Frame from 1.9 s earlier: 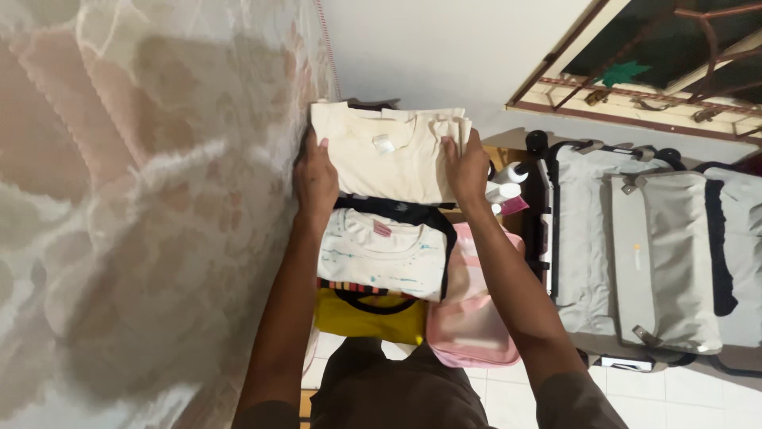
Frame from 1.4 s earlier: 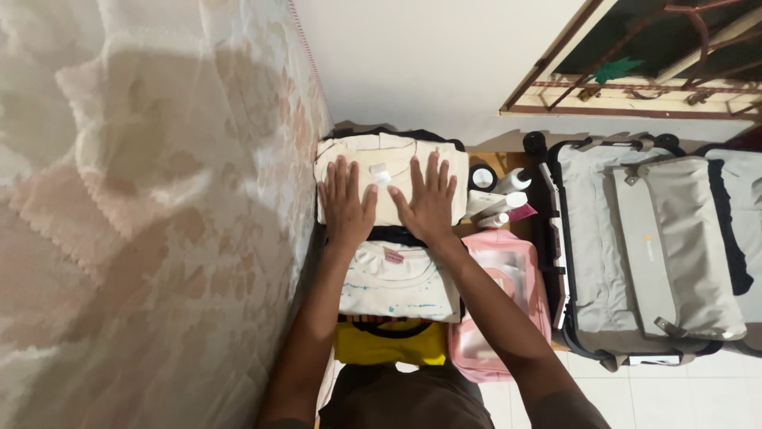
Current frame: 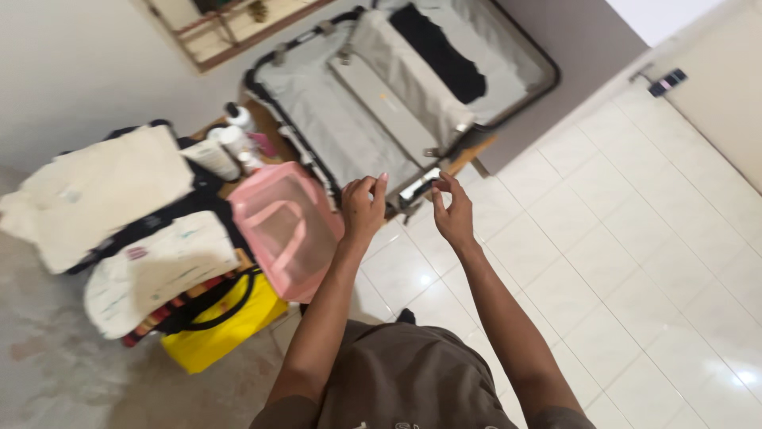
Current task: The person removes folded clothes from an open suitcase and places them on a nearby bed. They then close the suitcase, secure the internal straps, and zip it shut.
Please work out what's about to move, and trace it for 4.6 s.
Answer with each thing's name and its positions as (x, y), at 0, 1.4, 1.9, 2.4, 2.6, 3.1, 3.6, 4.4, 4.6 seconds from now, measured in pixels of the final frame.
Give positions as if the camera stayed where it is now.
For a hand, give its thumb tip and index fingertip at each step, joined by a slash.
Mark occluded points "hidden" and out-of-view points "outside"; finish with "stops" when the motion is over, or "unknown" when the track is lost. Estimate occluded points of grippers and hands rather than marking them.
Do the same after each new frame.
black T-shirt with yellow print: (438, 52) (442, 55) (439, 50) (454, 42) (454, 51) (459, 55) (478, 21) (374, 185) (336, 201)
grey suitcase divider flap: (399, 93) (412, 74) (414, 69) (391, 69) stops
left hand: (385, 179)/(378, 193) (457, 69)/(454, 65) (465, 45)/(462, 40) (451, 35)/(439, 26) (434, 37)/(412, 23) (435, 42)/(415, 44) outside/(458, 1) (373, 208)/(357, 209) (329, 232)/(309, 233)
right hand: (434, 187)/(440, 171) (477, 96)/(486, 103) (464, 73)/(463, 80) (493, 39)/(487, 44) (493, 43)/(490, 48) (499, 43)/(497, 43) (511, 7)/(512, 0) (405, 160)/(399, 151) (369, 163)/(361, 154)

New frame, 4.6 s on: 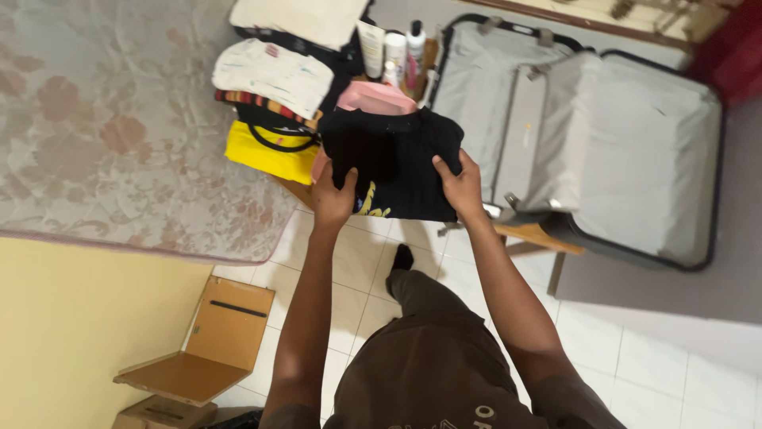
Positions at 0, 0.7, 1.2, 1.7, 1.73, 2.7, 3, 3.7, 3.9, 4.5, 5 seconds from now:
black T-shirt with yellow print: (391, 162) (347, 74) (332, 34) (327, 38) (327, 39) (308, 25) stops
grey suitcase divider flap: (545, 137) (545, 137) (545, 137) (545, 137) (545, 137) (545, 137) (545, 137) (553, 138) (550, 139) (566, 128) (609, 152)
left hand: (354, 167)/(344, 154) (268, 30)/(263, 27) outside outside outside (401, 52)/(405, 30) (479, 131)/(488, 121) (515, 211)/(517, 207) (512, 209)/(517, 207) (568, 177)/(572, 184) (691, 217)/(692, 221)
right hand: (435, 158)/(438, 148) (390, 16)/(393, 10) outside outside outside (426, 94)/(439, 83) (498, 169)/(513, 160) (549, 208)/(555, 201) (544, 207)/(551, 202) (577, 228)/(583, 227) (682, 263)/(684, 263)

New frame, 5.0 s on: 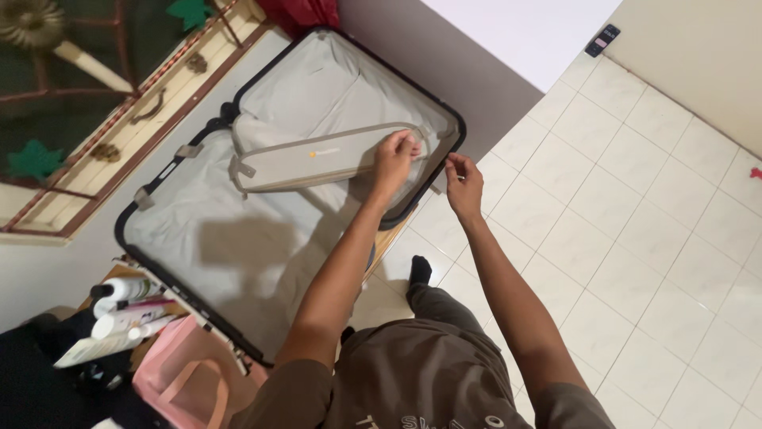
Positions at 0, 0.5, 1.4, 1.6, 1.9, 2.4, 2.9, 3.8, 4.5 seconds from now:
grey suitcase divider flap: (324, 157) (329, 149) (347, 169) (342, 170) (342, 175) (343, 167) (339, 157) (338, 156) (340, 150)
left hand: (411, 136)/(414, 133) (428, 119)/(428, 116) (312, 132)/(306, 129) (282, 118)/(273, 124) (271, 115)/(268, 128) (265, 106)/(274, 119) (280, 91)/(275, 92) (305, 15)/(308, 17) outside/(315, 1)
right hand: (449, 162)/(450, 156) (453, 108)/(453, 105) (362, 118)/(361, 112) (342, 104)/(340, 101) (337, 91)/(335, 89) (346, 77)/(345, 77) (363, 73)/(361, 70) outside (353, 3)/outside

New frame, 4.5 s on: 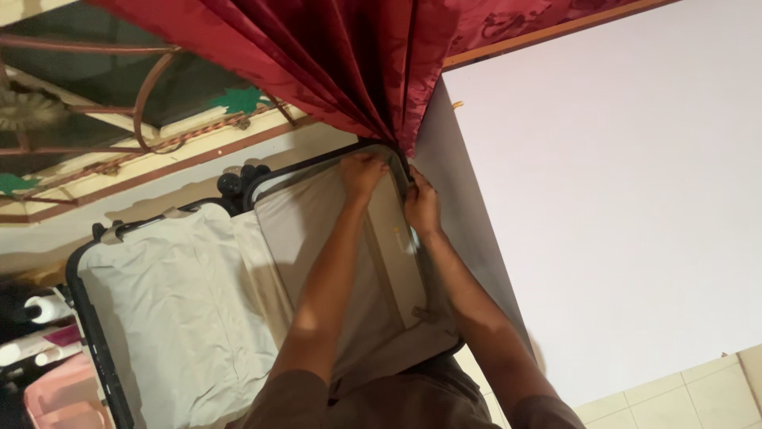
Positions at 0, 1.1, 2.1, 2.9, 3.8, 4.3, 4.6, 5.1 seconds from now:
grey suitcase divider flap: (345, 262) (344, 265) (346, 232) (343, 231) (350, 240) (348, 248) (355, 240) (355, 240)
left hand: (380, 157)/(383, 163) (380, 162)/(384, 169) (419, 309)/(414, 297) (431, 301)/(425, 296) (447, 307)/(449, 303) (450, 322)/(442, 310) (407, 374)/(397, 362) outside
right hand: (416, 188)/(411, 167) (414, 188)/(414, 169) (438, 263)/(447, 240) (460, 328)/(474, 286) (455, 334)/(469, 288) (465, 335)/(479, 301) (441, 378)/(438, 358) outside

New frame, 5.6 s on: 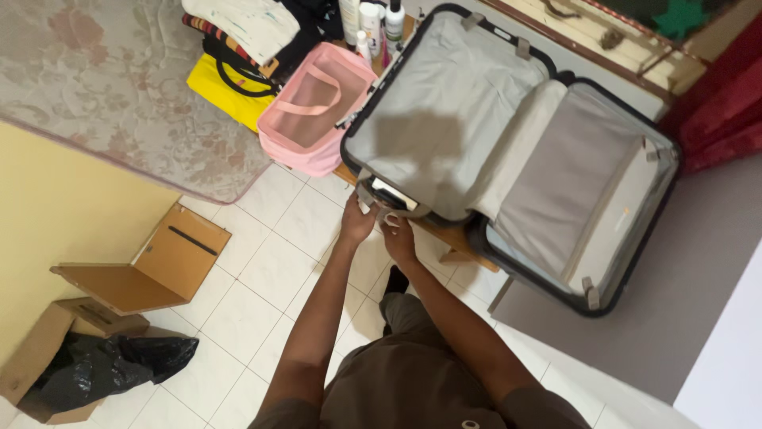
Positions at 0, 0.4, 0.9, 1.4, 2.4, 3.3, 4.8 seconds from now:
grey suitcase buckle straps: (383, 210) (380, 204) (380, 213) (395, 187) (464, 80) (467, 74) (469, 84)
left hand: (378, 204)/(360, 190) (378, 200)/(375, 202) (357, 230)/(361, 207) (372, 188)/(374, 182) (471, 63)/(472, 67) (469, 66)/(471, 69) (466, 68)/(467, 84)
right hand: (381, 223)/(389, 212) (379, 219)/(377, 219) (386, 196)/(383, 201) (400, 188)/(392, 198) (538, 13)/(561, 18) (500, 39)/(534, 17) (489, 70)/(489, 51)

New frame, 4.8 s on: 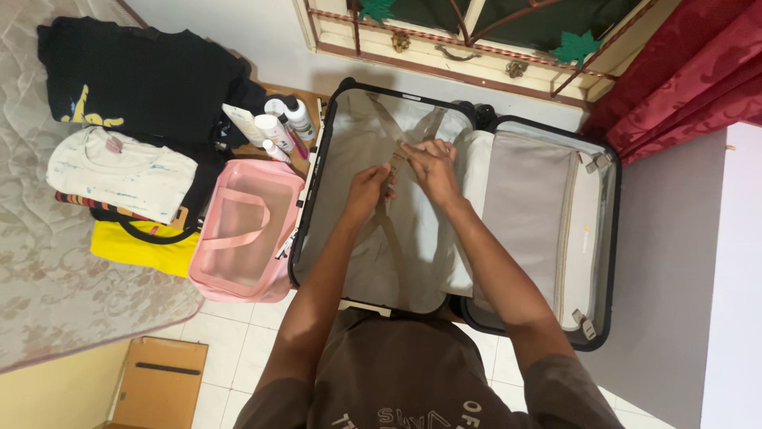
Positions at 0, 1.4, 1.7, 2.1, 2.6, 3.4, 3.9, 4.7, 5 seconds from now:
black hard-shell suitcase: (458, 212) (458, 212) (458, 212) (458, 212) (458, 212) (466, 211) (448, 235) (396, 230) (409, 214)
grey suitcase buckle straps: (395, 164) (394, 169) (384, 191) (384, 191) (384, 191) (384, 191) (384, 191) (384, 191) hidden
left hand: (387, 165)/(394, 177) (395, 176)/(391, 170) (393, 202)/(370, 185) (440, 271)/(430, 252) (535, 331)/(536, 320) (569, 349)/(564, 337) (525, 361)/(523, 338) (347, 301)/(383, 274) (320, 315)/(346, 291)
right hand: (410, 161)/(402, 147) (421, 178)/(403, 156) (426, 210)/(423, 187) (467, 287)/(471, 265) (567, 320)/(600, 311) (653, 325)/(673, 316) (614, 358)/(657, 349) (364, 362)/(370, 337) (328, 380)/(316, 362)

